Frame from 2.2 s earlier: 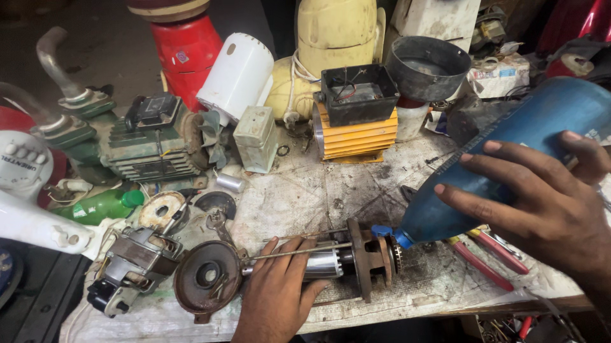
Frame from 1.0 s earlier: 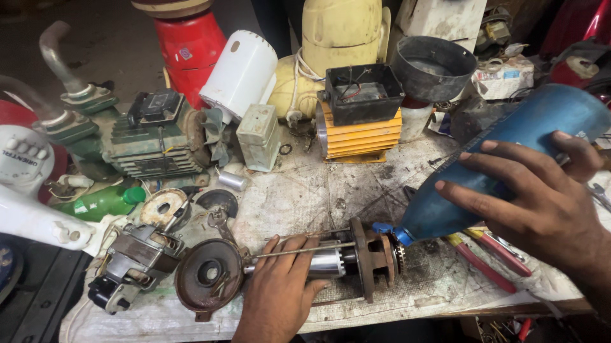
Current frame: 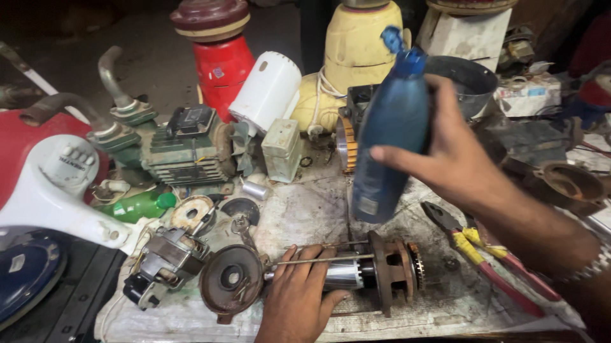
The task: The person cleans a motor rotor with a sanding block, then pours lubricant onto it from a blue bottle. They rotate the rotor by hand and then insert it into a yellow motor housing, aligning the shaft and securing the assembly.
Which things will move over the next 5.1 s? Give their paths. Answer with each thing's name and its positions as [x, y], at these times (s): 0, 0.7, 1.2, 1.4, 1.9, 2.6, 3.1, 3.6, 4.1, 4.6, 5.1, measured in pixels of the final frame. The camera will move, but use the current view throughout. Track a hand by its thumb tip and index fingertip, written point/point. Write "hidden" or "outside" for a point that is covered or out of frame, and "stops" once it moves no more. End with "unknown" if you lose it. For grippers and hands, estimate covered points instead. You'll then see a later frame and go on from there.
blue lubricant bottle: [391, 138] [314, 139] [316, 139] [329, 125] stops
motor rotor with end bracket and impeller: [359, 272] [360, 274] [360, 272] [358, 271] [359, 271] [363, 269] [361, 231] [360, 225] [360, 225] [359, 226] [359, 230]
left hand: [346, 296]/[328, 249] [348, 296]/[327, 251] [345, 295]/[331, 246] [343, 291]/[330, 248] [342, 286]/[329, 247] [377, 316]/[351, 236] [377, 267]/[347, 184] [371, 258]/[345, 180] [372, 259]/[347, 181] [373, 261]/[347, 180] [374, 265]/[349, 182]
right hand: [380, 160]/[418, 84] [294, 96]/[317, 67] [304, 129]/[306, 77] [350, 149]/[359, 90] [431, 303]/[418, 243] [425, 287]/[411, 238] [420, 256]/[410, 204] [418, 246]/[410, 202] [414, 243]/[408, 199] [415, 238]/[408, 206] [414, 235]/[403, 205]

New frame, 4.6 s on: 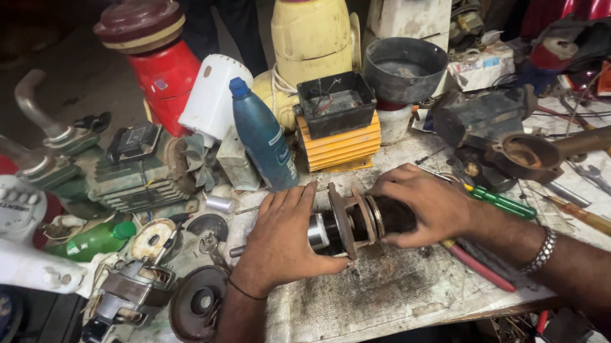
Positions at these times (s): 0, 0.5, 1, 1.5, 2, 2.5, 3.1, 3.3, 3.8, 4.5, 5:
left hand: [342, 266]/[307, 183] [343, 270]/[308, 185] [345, 273]/[308, 191] [343, 275]/[308, 189] [344, 275]/[308, 190] [343, 276]/[309, 188] [343, 278]/[309, 191] [341, 277]/[308, 191] [342, 279]/[308, 191] [342, 278]/[309, 190] [341, 273]/[307, 187]
right hand: [385, 232]/[376, 198] [385, 228]/[372, 197] [390, 230]/[377, 204] [388, 222]/[383, 207] [391, 234]/[378, 200] [389, 233]/[379, 197] [388, 239]/[377, 196] [393, 242]/[386, 208] [391, 243]/[386, 210] [388, 233]/[378, 202] [388, 239]/[376, 200]

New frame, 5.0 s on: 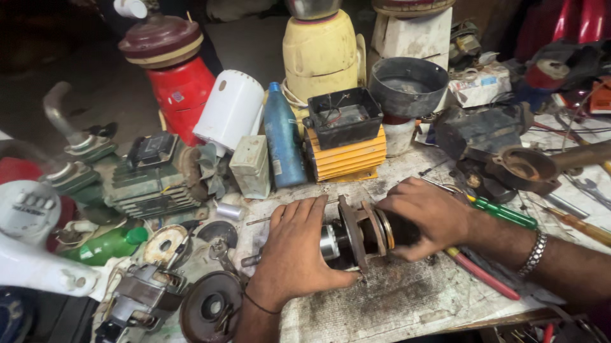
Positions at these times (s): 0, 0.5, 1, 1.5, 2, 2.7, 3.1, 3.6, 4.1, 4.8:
motor rotor with end bracket and impeller: [336, 239] [336, 239] [336, 240] [336, 238] [337, 240] [352, 269] [350, 254] [353, 255] [343, 227] [365, 264]
left hand: [351, 277]/[317, 195] [349, 277]/[319, 196] [349, 278]/[317, 198] [351, 276]/[317, 194] [350, 276]/[325, 195] [358, 272]/[356, 245] [356, 270]/[345, 205] [350, 291]/[356, 216] [346, 264]/[338, 175] [357, 317]/[354, 211]
right hand: [394, 247]/[382, 208] [396, 243]/[381, 205] [397, 245]/[382, 208] [400, 246]/[389, 211] [395, 245]/[387, 204] [418, 282]/[407, 240] [411, 269]/[397, 231] [400, 243]/[386, 208] [400, 239]/[385, 189] [405, 310]/[401, 217]

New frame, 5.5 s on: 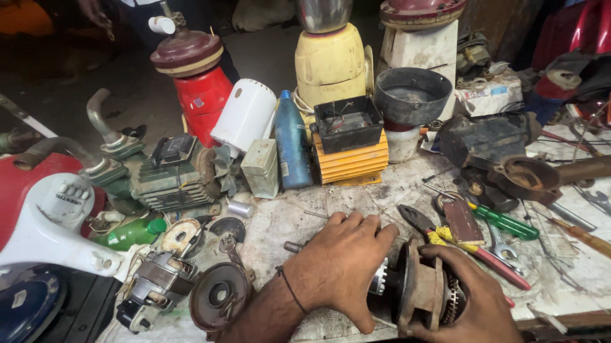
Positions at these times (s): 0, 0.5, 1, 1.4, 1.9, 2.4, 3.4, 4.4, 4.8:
motor rotor with end bracket and impeller: [388, 282] [383, 274] [382, 274] [379, 279] [385, 276] [374, 293] [410, 289] stops
yellow motor housing with black terminal box: [349, 145] [349, 145] [349, 145] [356, 149] [349, 148] [349, 182] [351, 191] [349, 187] [350, 185]
left hand: [361, 325]/[383, 232] [365, 320]/[376, 227] [368, 229]/[354, 148] [381, 151]/[358, 98] [359, 157]/[348, 106] [338, 194]/[366, 143] [347, 207]/[375, 145] [343, 205]/[371, 142] [350, 202]/[364, 156]
right hand: [415, 324]/[428, 253] [414, 312]/[406, 238] [432, 302]/[400, 244] [426, 294]/[397, 251] [427, 295]/[405, 249] [402, 298]/[390, 280] [419, 326]/[436, 268] stops

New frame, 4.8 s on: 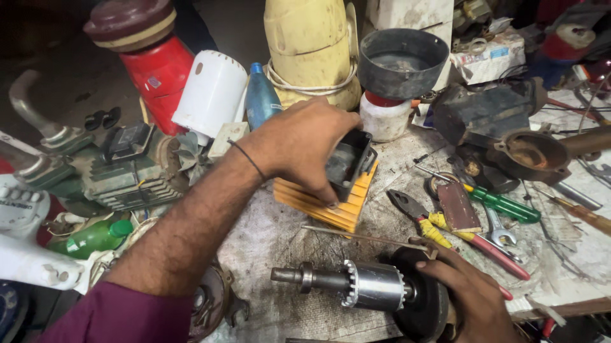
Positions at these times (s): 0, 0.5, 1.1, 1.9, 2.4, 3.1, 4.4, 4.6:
motor rotor with end bracket and impeller: [399, 289] [399, 302] [401, 293] [412, 305] [453, 281] [527, 292] [458, 271] [459, 271]
yellow motor housing with black terminal box: [330, 177] [330, 185] [328, 187] [327, 194] [314, 196] [323, 195] stops
left hand: [330, 198]/[346, 142] [372, 136]/[325, 126] [362, 198]/[347, 119] [319, 243]/[343, 160] [323, 181]/[306, 99] [330, 140]/[296, 72] [352, 150]/[288, 82] [352, 151]/[289, 82]
right hand: [410, 321]/[426, 265] [431, 291]/[425, 280] [423, 315]/[423, 272] [435, 315]/[448, 290] [490, 266]/[476, 237] [527, 303]/[523, 262] [488, 318]/[506, 254] [488, 325]/[505, 252]

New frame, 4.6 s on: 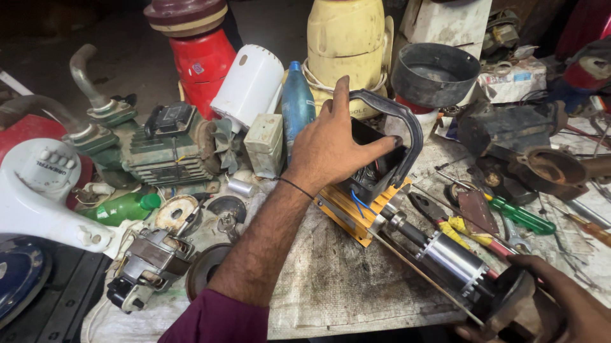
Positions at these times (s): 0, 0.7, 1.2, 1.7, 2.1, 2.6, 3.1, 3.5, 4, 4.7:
motor rotor with end bracket and impeller: [474, 273] [465, 264] [464, 264] [441, 255] [425, 239] [408, 227] [395, 217] stops
left hand: [392, 145]/[339, 77] [391, 145]/[338, 76] [392, 144]/[338, 77] [391, 145]/[339, 80] [392, 144]/[338, 79] [391, 145]/[337, 79] [390, 146]/[337, 80] [392, 141]/[336, 79] [391, 140]/[336, 79] [374, 130]/[321, 81]
right hand: [499, 326]/[519, 259] [462, 306]/[496, 244] [479, 322]/[486, 254] [441, 303]/[483, 232] [420, 289]/[466, 218] [400, 267]/[444, 208] [382, 255]/[431, 196] stops

